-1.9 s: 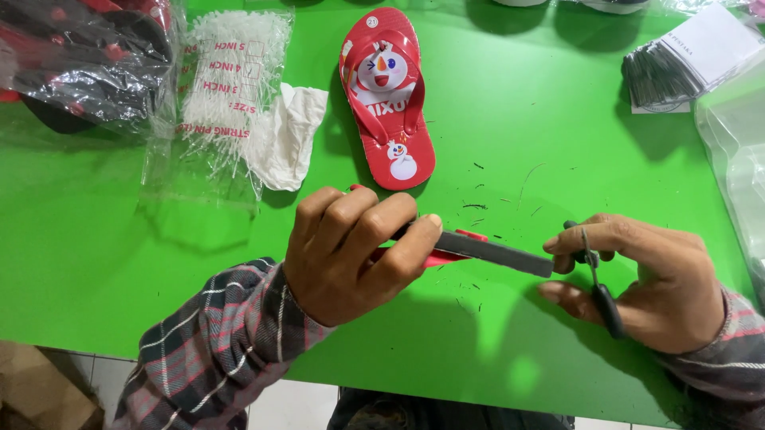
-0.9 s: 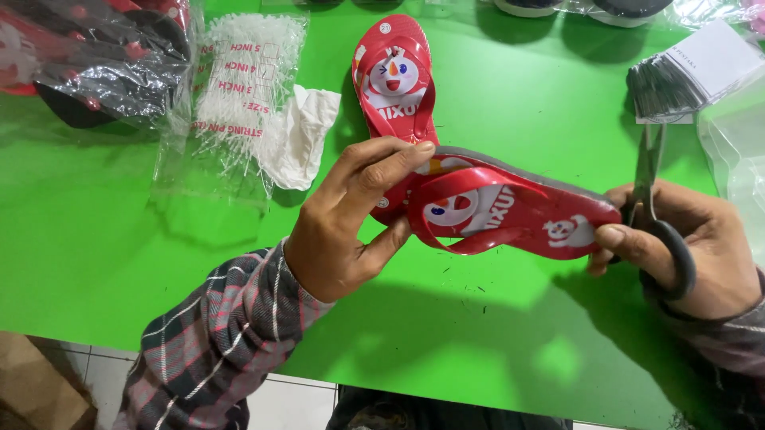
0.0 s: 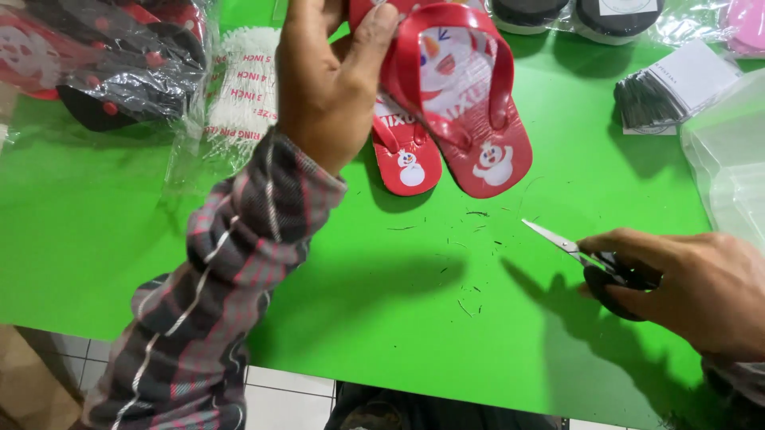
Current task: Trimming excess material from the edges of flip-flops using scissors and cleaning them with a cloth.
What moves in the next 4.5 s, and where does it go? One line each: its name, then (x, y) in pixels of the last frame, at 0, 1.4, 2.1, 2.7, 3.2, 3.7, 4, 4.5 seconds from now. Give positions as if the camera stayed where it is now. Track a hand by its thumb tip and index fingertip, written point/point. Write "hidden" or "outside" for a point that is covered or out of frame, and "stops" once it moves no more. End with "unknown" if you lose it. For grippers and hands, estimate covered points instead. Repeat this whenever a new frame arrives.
red snowman flip-flop: (460, 81) (503, 84) stops
black-handled scissors: (583, 257) (566, 302) (594, 318) (610, 327) (610, 327) (624, 339) (588, 338) (343, 154)
crumpled white cloth: hidden (313, 138) (368, 142) (570, 248) (657, 134) (544, 197) (563, 165) (469, 184)
left hand: (388, 9)/outside (325, 178)/(304, 115) (343, 165)/(331, 145) (563, 275)/(548, 234) (594, 315)/(605, 270) (603, 323)/(593, 332) (551, 317)/(571, 303) (333, 176)/(334, 159)
right hand: (598, 291)/(584, 242) (596, 333)/(590, 307) (632, 347)/(620, 319) (589, 257)/(582, 230) (646, 149)/(675, 101) (557, 213)/(542, 196) (567, 180)/(560, 152) (471, 191)/(485, 187)

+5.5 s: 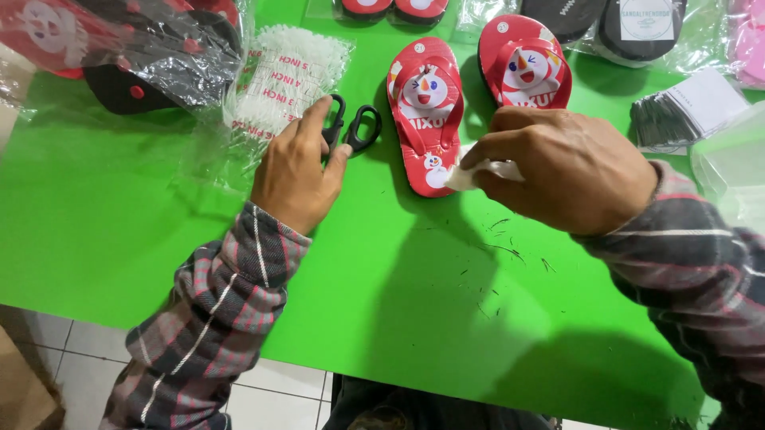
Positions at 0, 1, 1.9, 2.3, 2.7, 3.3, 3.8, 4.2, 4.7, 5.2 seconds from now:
red snowman flip-flop: (427, 117) (427, 117) (427, 117) (427, 117) (427, 117) (426, 103) (393, 65) (383, 75) (431, 122) (418, 99)
black-handled scissors: (336, 141) (325, 128) (322, 127) (321, 128) (331, 129) stops
crumpled white cloth: (476, 174) (358, 174) (467, 298) (397, 333) (487, 258) (543, 255) (427, 59) (436, 149) (565, 229) (620, 177)
left hand: (346, 148)/(327, 98) (334, 140)/(324, 104) (328, 136)/(318, 99) (330, 141)/(319, 102) (399, 172)/(436, 131) (413, 154)/(467, 133) (356, 140)/(404, 62) (355, 150)/(385, 65) (427, 177)/(467, 156) (518, 128)/(515, 84)
right hand: (477, 177)/(462, 165) (382, 172)/(351, 168) (490, 284)/(442, 289) (398, 353)/(397, 340) (511, 263)/(478, 248) (570, 259)/(533, 247) (450, 53)/(428, 41) (465, 161)/(428, 147) (599, 235)/(562, 209) (604, 216)/(623, 170)

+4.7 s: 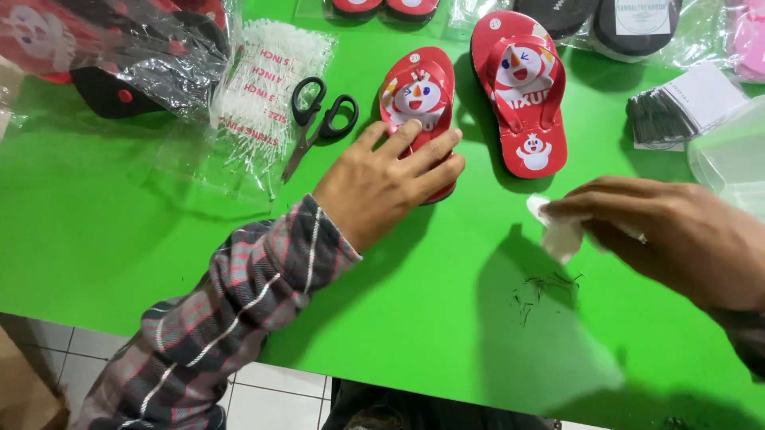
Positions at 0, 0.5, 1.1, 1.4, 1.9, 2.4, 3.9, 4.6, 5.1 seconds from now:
red snowman flip-flop: (521, 94) (534, 91) (484, 113) (440, 78) (482, 129) (488, 136) (511, 147) stops
red snowman flip-flop: (420, 122) (406, 99) (393, 134) (377, 132) (401, 141) (403, 140) (433, 150) stops
crumpled white cloth: (556, 229) (622, 174) (614, 129) (532, 71) (559, 264) (559, 153) (556, 336) (603, 317) (619, 236)
left hand: (417, 178)/(456, 156) (508, 127)/(504, 83) (443, 74)/(462, 45) (378, 24)/outside (462, 90)/(477, 65) (471, 103)/(478, 75) (490, 225)/(494, 155) (487, 225)/(494, 157) (477, 190)/(478, 132)
right hand: (590, 235)/(553, 209) (597, 215)/(616, 168) (611, 146)/(601, 118) (540, 86)/(534, 67) (610, 290)/(569, 267) (574, 179)/(546, 162) (561, 346)/(537, 336) (611, 329)/(578, 303) (633, 249)/(613, 217)

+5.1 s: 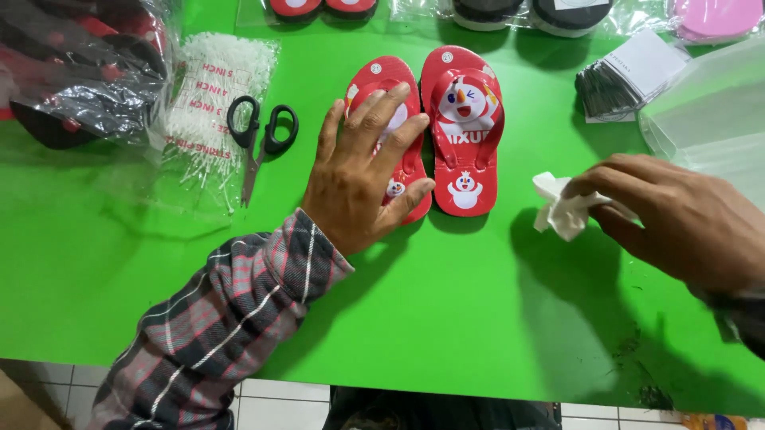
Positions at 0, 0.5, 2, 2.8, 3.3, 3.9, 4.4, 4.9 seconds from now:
crumpled white cloth: (567, 207) (568, 230) (568, 230) hidden hidden hidden hidden hidden
clear bag of white string pins: (212, 119) (212, 119) (212, 119) (212, 119) (209, 100) (205, 104) (191, 120) (209, 103)
left hand: (432, 177)/(424, 119) (303, 131)/(289, 94) (164, 182)/(149, 159) (201, 156)/(173, 128) (183, 150)/(170, 150) (175, 175)/(157, 191) (140, 200)/(132, 216) (183, 195)/(154, 160)
right hand: (599, 218)/(576, 189) (555, 191)/(540, 161) (513, 193)/(504, 150) (496, 202)/(490, 177) stops

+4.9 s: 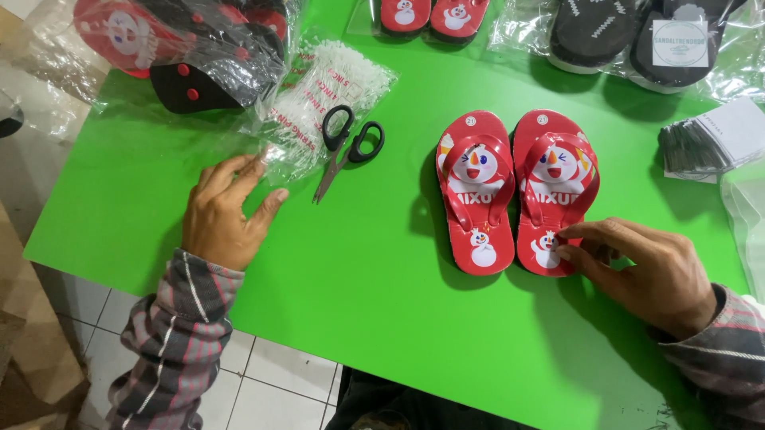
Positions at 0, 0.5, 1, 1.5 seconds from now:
clear bag of white string pins: (317, 110) (336, 104) (338, 100) (341, 106)
left hand: (285, 193)/(263, 155) (283, 169)/(323, 127) (329, 112)/(325, 119) (320, 154)/(293, 118)

